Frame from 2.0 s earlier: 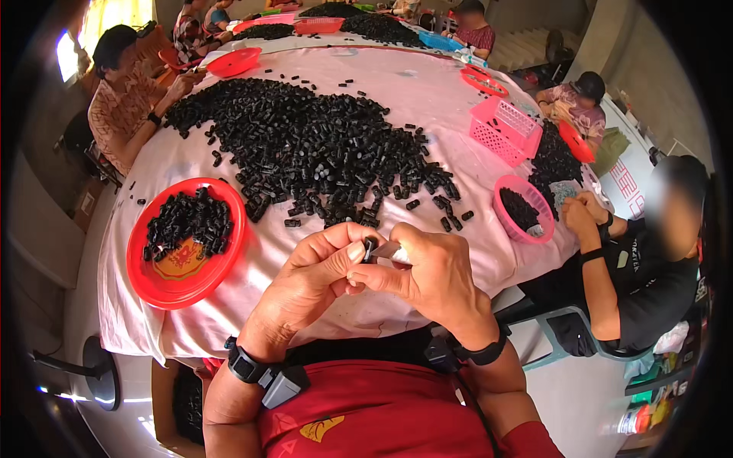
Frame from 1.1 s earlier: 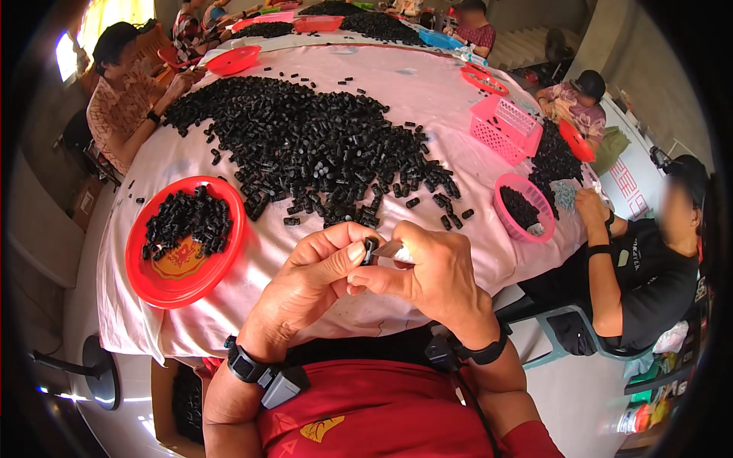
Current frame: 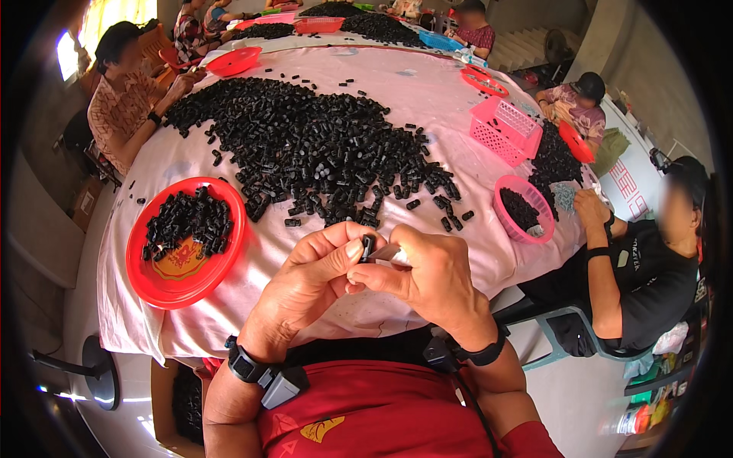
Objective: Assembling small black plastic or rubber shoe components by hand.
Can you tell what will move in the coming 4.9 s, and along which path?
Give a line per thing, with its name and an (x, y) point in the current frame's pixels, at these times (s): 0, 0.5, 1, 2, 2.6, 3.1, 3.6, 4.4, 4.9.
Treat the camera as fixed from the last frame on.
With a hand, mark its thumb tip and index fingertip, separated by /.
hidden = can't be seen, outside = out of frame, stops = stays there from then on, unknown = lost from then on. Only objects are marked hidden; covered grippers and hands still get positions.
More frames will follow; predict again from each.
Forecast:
small black cylindrical component: (366, 247) (370, 262) (370, 238) (366, 250) stops
small blade with white-wrapped handle: (391, 253) (420, 250) (417, 249) (393, 252) stops
right hand: (354, 273)/(393, 254) (377, 258)/(377, 239) (377, 254)/(383, 233) (356, 277)/(396, 249) (356, 275)/(398, 252) (354, 275)/(396, 254) stops

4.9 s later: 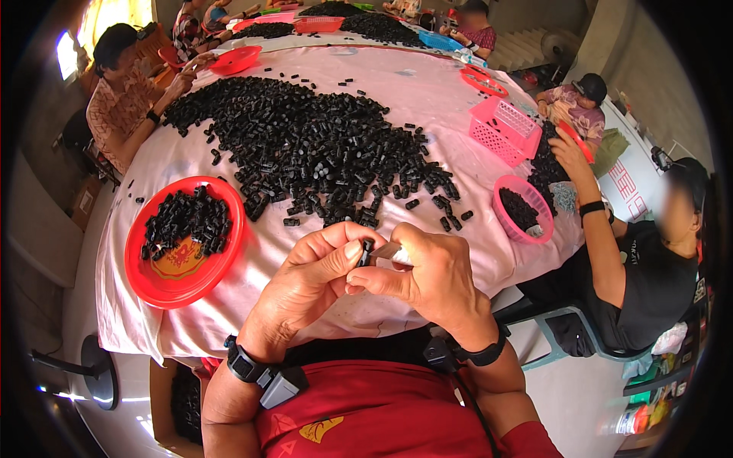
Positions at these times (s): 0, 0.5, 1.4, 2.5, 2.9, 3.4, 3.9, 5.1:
small black cylindrical component: (366, 252) (365, 249) (226, 176) hidden hidden hidden hidden hidden
small black cylindrical component: hidden hidden hidden hidden hidden (351, 243) (364, 254) (368, 254)
small blade with white-wrapped handle: (392, 252) (410, 254) (437, 229) (413, 216) (392, 221) (383, 246) (387, 254) (388, 254)
left hand: (354, 240)/(378, 237) (351, 240)/(372, 224) (216, 172)/(231, 163) (268, 196)/(275, 190) (293, 231)/(293, 216) (339, 236)/(362, 221) (350, 247)/(373, 232) (358, 247)/(379, 233)
right hand: (356, 272)/(393, 254) (369, 254)/(386, 234) (401, 226)/(412, 234) (397, 226)/(409, 216) (390, 238)/(400, 232) (355, 276)/(381, 250) (351, 285)/(386, 253) (351, 280)/(399, 259)

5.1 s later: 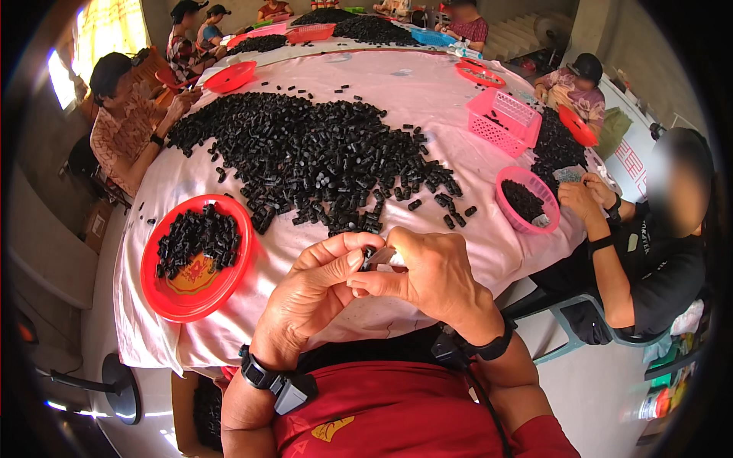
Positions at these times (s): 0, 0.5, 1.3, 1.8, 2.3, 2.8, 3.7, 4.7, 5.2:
small black cylindrical component: (368, 258) (364, 259) (365, 240) (363, 255) stops
small blade with white-wrapped handle: (387, 256) (398, 261) (409, 253) (392, 255) (392, 255) (390, 255) (390, 257) (393, 266) (389, 253)
right hand: (353, 283)/(400, 260) (360, 282)/(384, 242) (378, 258)/(384, 238) (357, 285)/(390, 254) (354, 286)/(398, 259) (358, 279)/(399, 257) (355, 284)/(398, 259) (369, 271)/(381, 246) (356, 279)/(391, 253)

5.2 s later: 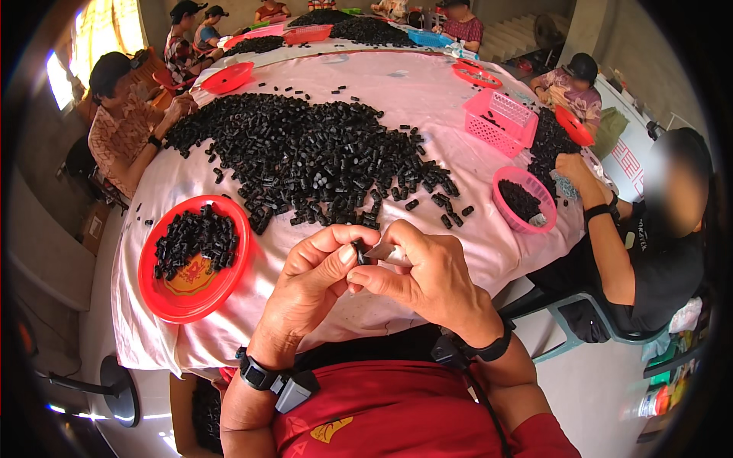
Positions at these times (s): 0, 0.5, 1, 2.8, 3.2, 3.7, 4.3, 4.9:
small blade with white-wrapped handle: (387, 252) (388, 252) (388, 252) (389, 251) (389, 251) (394, 253) (400, 246) (401, 258)
right hand: (354, 278)/(389, 252) (354, 280)/(392, 251) (355, 278)/(394, 252) (353, 286)/(396, 251) (354, 280)/(395, 253) (355, 280)/(385, 248) (370, 257)/(364, 243) (371, 256)/(375, 240)

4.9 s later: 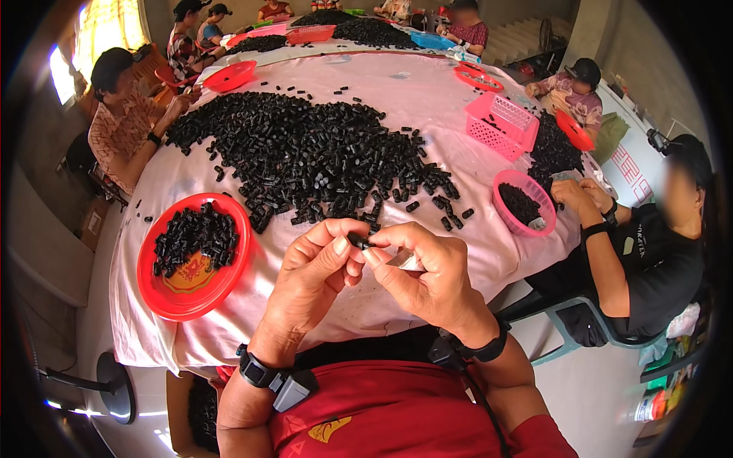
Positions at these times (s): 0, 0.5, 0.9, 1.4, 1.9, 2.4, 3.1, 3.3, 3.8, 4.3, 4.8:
small black cylindrical component: (359, 240) (357, 247) (365, 257) (364, 256) (364, 254) (364, 253) (362, 261) (363, 262) (360, 246) (366, 257) (364, 254)
small blade with white-wrapped handle: (402, 259) (398, 258) (391, 254) (389, 254) (388, 253) (386, 258) (403, 260) (402, 258) (399, 261) (391, 255) (389, 258)
left hand: (344, 238)/(363, 225) (345, 240)/(366, 225) (357, 249)/(380, 235) (357, 247)/(382, 237) (358, 247)/(382, 237) (357, 244)/(380, 236) (354, 247)/(367, 233) (353, 244)/(367, 236) (349, 241)/(367, 231) (357, 249)/(378, 243) (357, 246)/(378, 244)
right hand: (372, 257)/(376, 241) (363, 274)/(388, 252) (355, 285)/(394, 255) (356, 285)/(391, 257) (357, 281)/(393, 255) (354, 283)/(387, 258) (376, 268)/(376, 243) (375, 269)/(379, 246) (362, 272)/(385, 250) (356, 286)/(393, 256) (355, 283)/(394, 261)

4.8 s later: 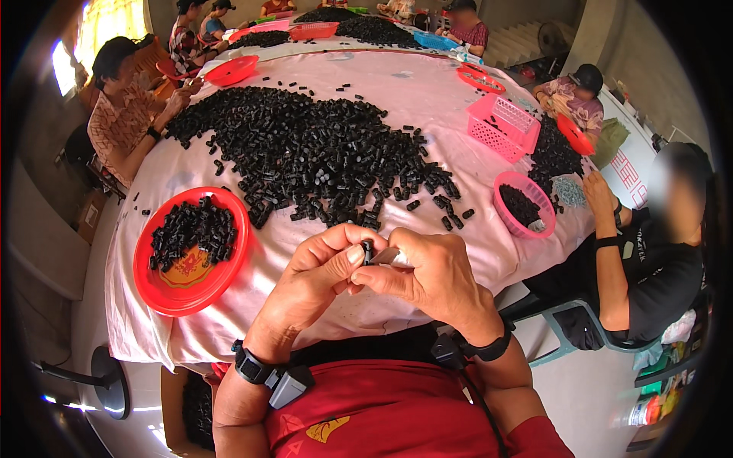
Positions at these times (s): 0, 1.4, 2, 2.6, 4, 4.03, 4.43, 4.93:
small black cylindrical component: hidden hidden (354, 247) (366, 253) (369, 257) stops
small blade with white-wrapped handle: (392, 256) (422, 207) (390, 249) stops
left hand: (361, 243)/(382, 242) (337, 231)/(340, 222) (341, 240)/(367, 221) (355, 249)/(378, 228) (356, 253)/(381, 238) stops
right hand: (358, 281)/(397, 260) (414, 220)/(428, 209) (359, 281)/(390, 250) (358, 281)/(396, 249) (358, 281)/(405, 257) (358, 281)/(405, 257) (355, 286)/(415, 261) (357, 285)/(411, 261)

